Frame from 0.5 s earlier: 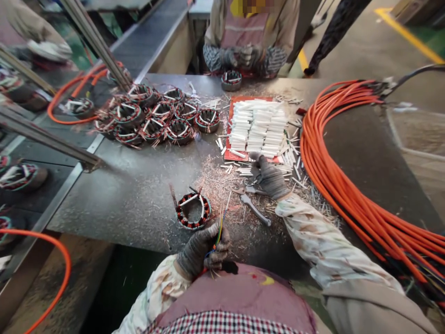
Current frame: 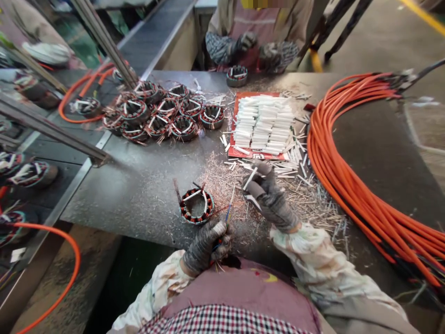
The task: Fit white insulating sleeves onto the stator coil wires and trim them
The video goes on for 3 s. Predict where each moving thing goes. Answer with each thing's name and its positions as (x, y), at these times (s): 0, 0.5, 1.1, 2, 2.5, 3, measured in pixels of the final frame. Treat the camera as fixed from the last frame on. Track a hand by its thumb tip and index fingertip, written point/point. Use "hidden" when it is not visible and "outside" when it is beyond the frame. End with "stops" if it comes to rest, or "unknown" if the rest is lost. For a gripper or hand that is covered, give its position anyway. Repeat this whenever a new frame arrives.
white insulating sleeve: (250, 179) (253, 190) (244, 197) (233, 211) (226, 223) (225, 227)
left hand: (227, 223)/(229, 232) (230, 227)/(224, 234) (232, 223)/(226, 232) (229, 221)/(226, 223) (230, 222)/(232, 224) (228, 215)/(231, 225)
right hand: (249, 180)/(254, 162) (248, 196)/(255, 177) (246, 201)/(252, 181) (233, 214)/(241, 188) (241, 150)/(239, 143) (247, 150)/(258, 135)

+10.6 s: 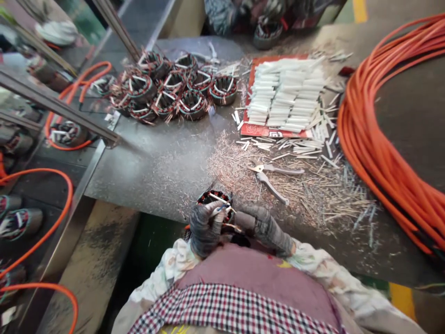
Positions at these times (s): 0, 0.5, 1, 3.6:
stator ring with copper coils: (216, 206) (219, 211) (218, 208) (207, 190)
orange cable with colored wire ends: (218, 215) (216, 199) (221, 200) (213, 196)
metal cutting pliers: (273, 177) (273, 177) (273, 177) (244, 183)
left hand: (218, 208)/(218, 203) (215, 200)/(220, 193) (225, 194)/(225, 195) (213, 195)/(217, 190)
right hand: (235, 217)/(244, 227) (231, 191)/(237, 187) (228, 187)/(232, 192) (249, 199)/(239, 187)

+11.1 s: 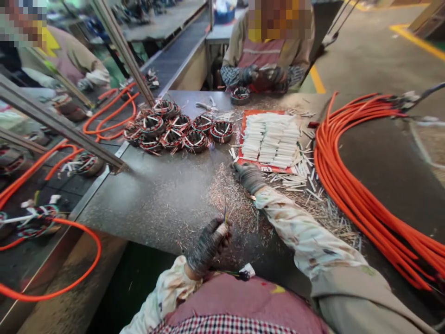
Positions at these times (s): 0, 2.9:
orange cable with colored wire ends: (224, 225) (234, 227)
left hand: (229, 225)/(230, 226) (237, 224)/(236, 219)
right hand: (236, 171)/(233, 168) (252, 202)/(249, 184)

